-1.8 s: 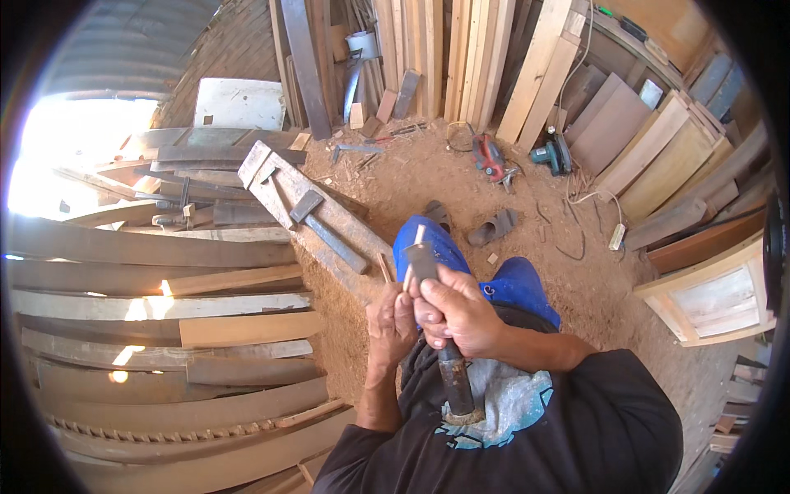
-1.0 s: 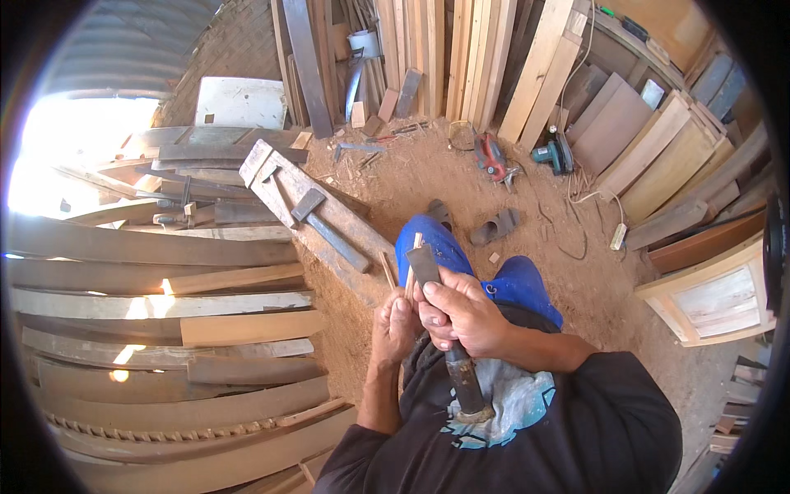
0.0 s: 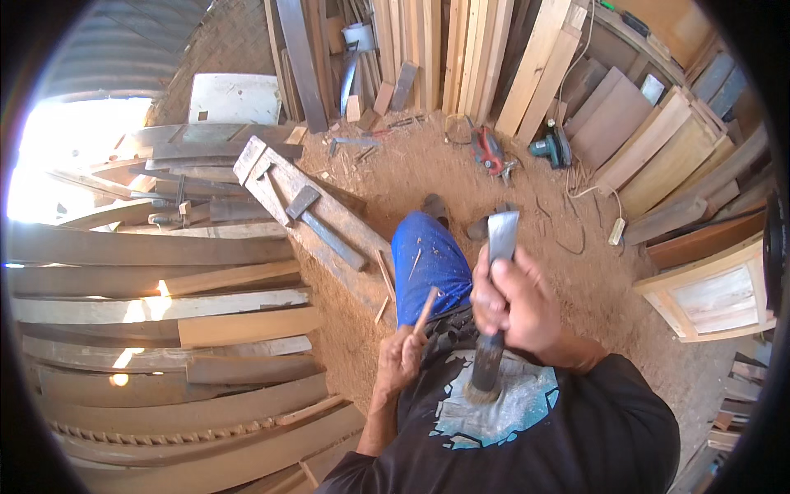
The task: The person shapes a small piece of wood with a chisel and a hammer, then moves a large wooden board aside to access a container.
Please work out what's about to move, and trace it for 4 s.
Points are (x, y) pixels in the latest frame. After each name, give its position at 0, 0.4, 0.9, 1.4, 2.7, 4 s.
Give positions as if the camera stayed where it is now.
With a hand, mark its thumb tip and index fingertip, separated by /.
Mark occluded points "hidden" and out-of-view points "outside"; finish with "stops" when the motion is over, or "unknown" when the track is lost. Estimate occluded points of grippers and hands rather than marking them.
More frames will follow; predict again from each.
wide chisel with dark handle: (495, 309) (472, 258) (453, 289) (450, 332) (459, 263) (434, 341)
thin wooden peg: (425, 312) (427, 268) (408, 249) (417, 272) (419, 276) (404, 230)
left hand: (414, 332)/(421, 337) (421, 291)/(427, 289) (397, 271)/(417, 282) (413, 305)/(418, 304) (406, 286)/(428, 292) (386, 269)/(410, 267)
right hand: (489, 259)/(475, 267) (440, 234)/(443, 235) (448, 231)/(433, 229) (445, 278)/(434, 286) (428, 239)/(430, 242) (413, 296)/(406, 305)

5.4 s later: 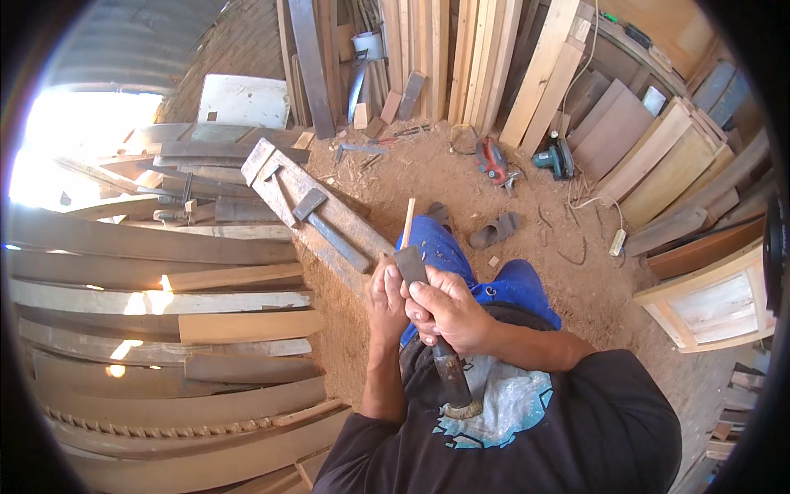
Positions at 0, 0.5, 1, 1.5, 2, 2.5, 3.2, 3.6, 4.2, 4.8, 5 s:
wide chisel with dark handle: (436, 333) (454, 327) (470, 322) (438, 333) (433, 337) (444, 336) (443, 329) (470, 320) (448, 333) (513, 292) (488, 281)
thin wooden peg: (407, 230) (400, 257) (431, 284) (410, 225) (401, 225) (416, 232) (420, 234) (443, 285) (428, 242) (439, 317) (437, 277)
left hand: (393, 270)/(409, 270) (387, 289)/(413, 297) (405, 299)/(419, 316) (393, 258)/(407, 273) (382, 258)/(401, 266) (403, 267)/(414, 274) (401, 265)/(413, 261) (424, 304)/(426, 309) (411, 278)/(425, 275) (431, 330)/(435, 335) (433, 298)/(432, 299)
right hand: (416, 287)/(410, 294) (439, 277)/(432, 284) (460, 276)/(453, 285) (419, 287)/(412, 296) (411, 288)/(406, 296) (424, 291)/(418, 301) (424, 282)/(419, 291) (465, 272)/(456, 282) (433, 285)/(420, 291) (511, 239)/(502, 245) (467, 246)/(465, 247)

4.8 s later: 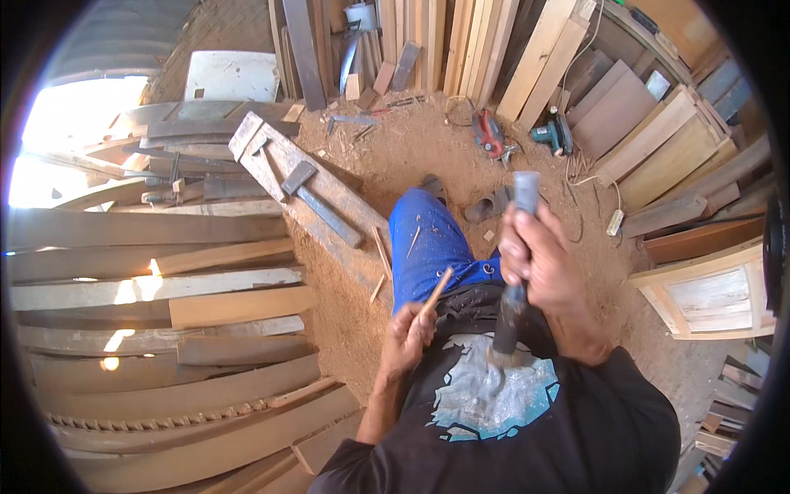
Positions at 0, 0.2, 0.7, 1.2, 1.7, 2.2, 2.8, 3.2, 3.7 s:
wide chisel with dark handle: (517, 272) (490, 259) (476, 257) (497, 297) (459, 316) (488, 250) (481, 241) (443, 316) (522, 247)
thin wooden peg: (434, 295) (432, 253) (427, 231) (431, 284) (426, 244) (439, 247) (433, 221) (421, 195) (428, 254)
left hand: (426, 309)/(430, 315) (428, 275)/(427, 276) (416, 252)/(431, 266) (415, 294)/(421, 301) (410, 264)/(427, 280) (429, 268)/(435, 269) (419, 252)/(436, 267) (399, 235)/(414, 233) (409, 275)/(416, 273)
right hand: (517, 213)/(506, 219) (467, 220)/(464, 221) (473, 198)/(461, 200) (495, 237)/(480, 247) (445, 259)/(436, 270) (459, 221)/(461, 217) (474, 187)/(463, 190) (422, 259)/(413, 269) (521, 194)/(507, 201)

